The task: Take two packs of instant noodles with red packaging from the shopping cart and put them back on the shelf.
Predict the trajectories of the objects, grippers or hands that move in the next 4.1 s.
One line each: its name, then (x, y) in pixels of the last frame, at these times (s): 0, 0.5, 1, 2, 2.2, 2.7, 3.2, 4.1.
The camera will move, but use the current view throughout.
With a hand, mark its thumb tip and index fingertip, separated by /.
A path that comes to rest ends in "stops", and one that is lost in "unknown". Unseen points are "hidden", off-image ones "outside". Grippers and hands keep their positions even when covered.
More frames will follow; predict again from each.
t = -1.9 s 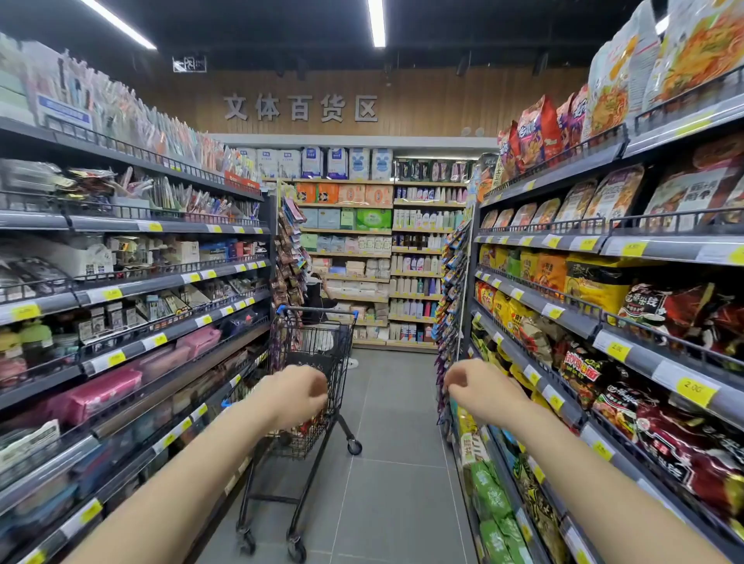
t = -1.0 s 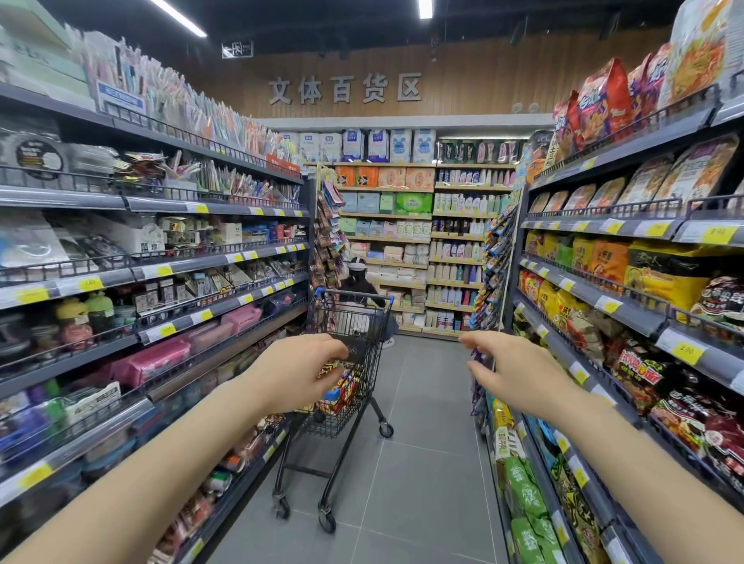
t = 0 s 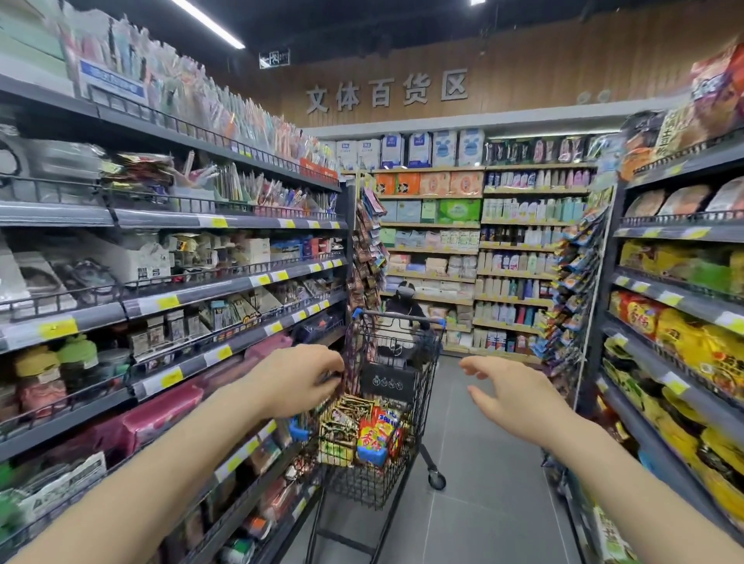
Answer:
left hand: (339, 371)/(344, 370) (346, 336)/(349, 334) (336, 322)/(337, 323) (347, 327)/(350, 328) (348, 336)/(352, 337) (352, 364)/(357, 366) (355, 395)/(360, 398) (352, 409)/(356, 412)
right hand: (465, 381)/(454, 356) (432, 343)/(425, 329) (402, 323)/(397, 314) (383, 333)/(382, 330) (381, 342)/(380, 338) (381, 385)/(383, 382) (377, 436)/(378, 429) (368, 446)/(374, 445)

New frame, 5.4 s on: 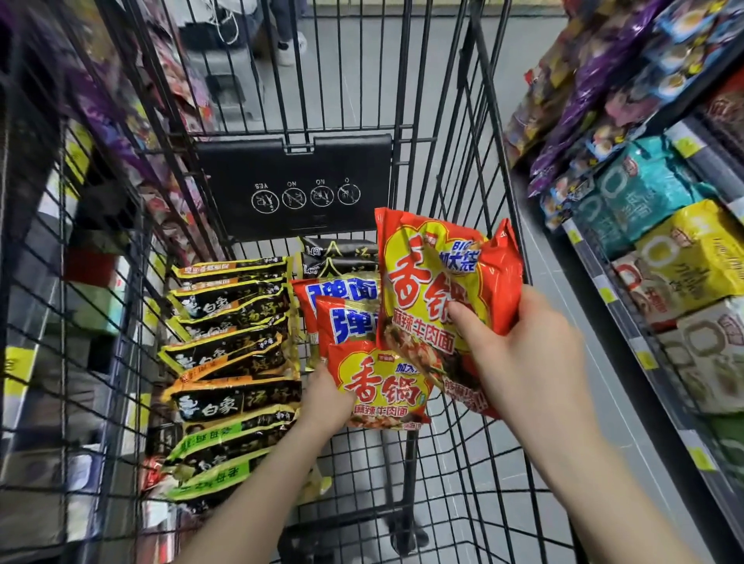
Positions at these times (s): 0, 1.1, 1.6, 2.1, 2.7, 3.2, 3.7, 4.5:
red Xiangguo spicy beef noodle pack: (445, 305) outside hidden hidden hidden hidden hidden hidden
red Xiangguo spicy beef noodle pack: (378, 385) (309, 194) hidden hidden hidden hidden hidden hidden
left hand: (355, 390)/(337, 363) (187, 212)/(179, 152) unknown

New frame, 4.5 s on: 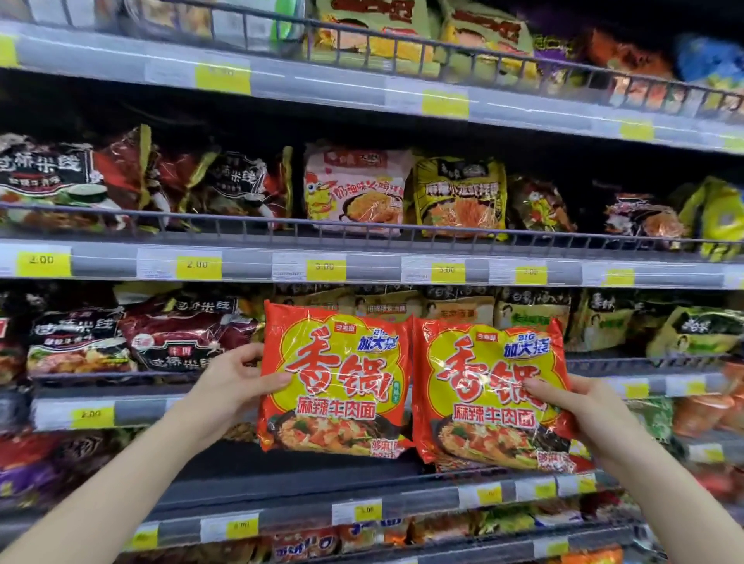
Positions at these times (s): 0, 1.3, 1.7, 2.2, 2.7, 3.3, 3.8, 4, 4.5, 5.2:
red Xiangguo spicy beef noodle pack: (492, 393) (408, 462) (398, 427) (390, 412) (388, 410) (350, 413) stops
red Xiangguo spicy beef noodle pack: (336, 379) (311, 507) (309, 504) (303, 503) (308, 500) (321, 513) (349, 484) (374, 444) (373, 441) (380, 441)
left hand: (294, 389)/(290, 352) (274, 501)/(278, 478) (274, 501)/(276, 471) (266, 503)/(265, 469) (271, 501)/(270, 465) (294, 514)/(285, 467) (311, 474)/(316, 451) (314, 487)/(314, 454) (318, 505)/(322, 470) (318, 510)/(323, 473)
right hand: (525, 391)/(515, 388) (408, 473)/(416, 455) (395, 430)/(409, 427) (390, 417)/(413, 406) (405, 417)/(418, 399) (371, 462)/(358, 458) (369, 473)/(373, 443) (387, 437)/(396, 419) (386, 430)/(398, 418) (397, 435)/(409, 433)

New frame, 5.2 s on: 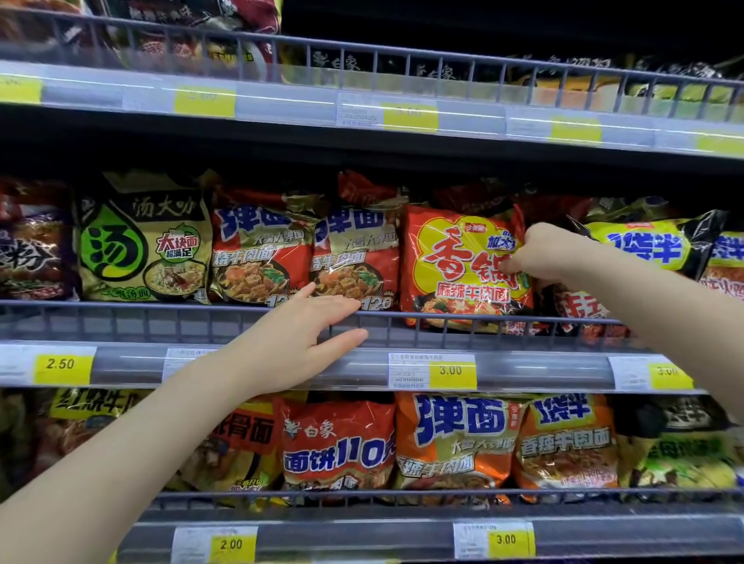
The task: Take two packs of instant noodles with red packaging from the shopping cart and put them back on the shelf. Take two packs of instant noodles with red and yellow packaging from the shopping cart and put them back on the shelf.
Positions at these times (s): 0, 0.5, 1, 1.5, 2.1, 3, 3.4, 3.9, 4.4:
red Xiangguo spicy beef noodle pack: (465, 267) (478, 270) (483, 258) (483, 258) hidden hidden hidden hidden hidden
left hand: (369, 326)/(376, 286) (370, 330)/(376, 290) (368, 338)/(373, 291) (298, 303)/(301, 275) outside unknown
right hand: (491, 268)/(510, 267) (525, 263)/(532, 236) (415, 291)/(413, 268) (304, 282)/(301, 273) (16, 83)/(25, 113) unknown

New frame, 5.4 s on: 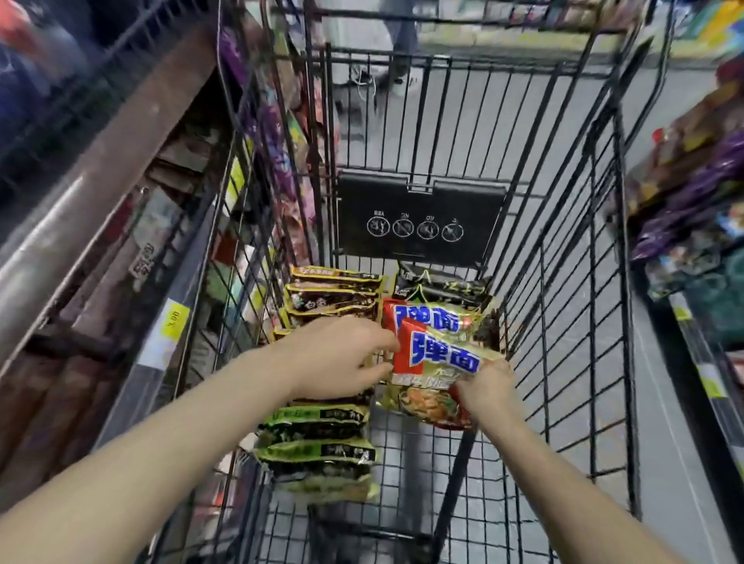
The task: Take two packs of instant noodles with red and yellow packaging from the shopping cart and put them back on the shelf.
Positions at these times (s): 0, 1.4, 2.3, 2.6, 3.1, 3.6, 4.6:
red and gold Tanmian noodle pack: (438, 374) (506, 312) (517, 312) (539, 304) outside hidden hidden
red and gold Tanmian noodle pack: (428, 319) (422, 343) (431, 361) (427, 344) (418, 299) hidden hidden
left hand: (397, 359)/(406, 342) (419, 353)/(412, 342) (420, 362)/(408, 341) (415, 342)/(399, 316) (377, 300)/(367, 256) unknown
right hand: (459, 381)/(481, 370) (506, 307)/(531, 319) (513, 302)/(541, 317) (534, 292)/(571, 315) outside unknown

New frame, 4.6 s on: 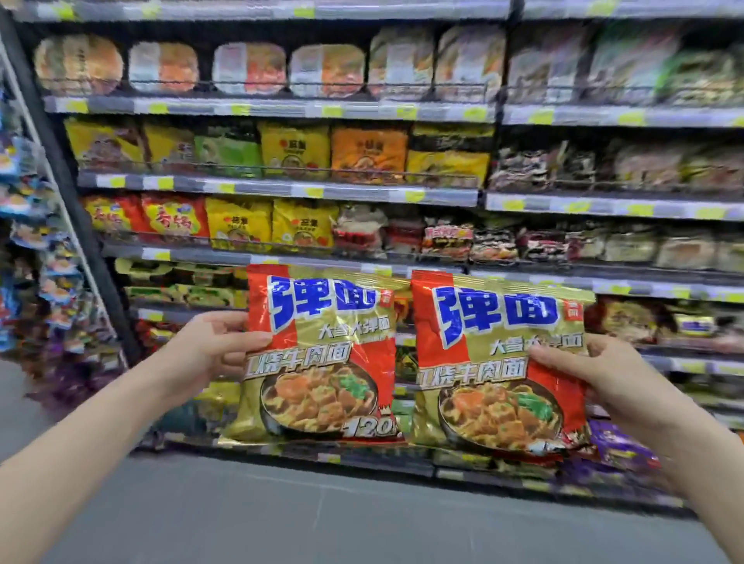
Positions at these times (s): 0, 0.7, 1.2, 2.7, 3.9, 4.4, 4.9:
red and gold Tanmian noodle pack: (500, 364) outside outside (612, 340) (571, 307) stops
red and gold Tanmian noodle pack: (320, 356) (635, 327) (627, 276) (553, 337) (547, 329) stops
left hand: (273, 348)/(281, 332) (607, 305)/(587, 307) (605, 262)/(596, 265) (544, 339)/(534, 327) (542, 335)/(530, 322) stops
right hand: (530, 361)/(523, 357) outside outside (621, 346)/(608, 334) (574, 304)/(584, 303) (582, 304)/(585, 301) (592, 308)/(587, 300)

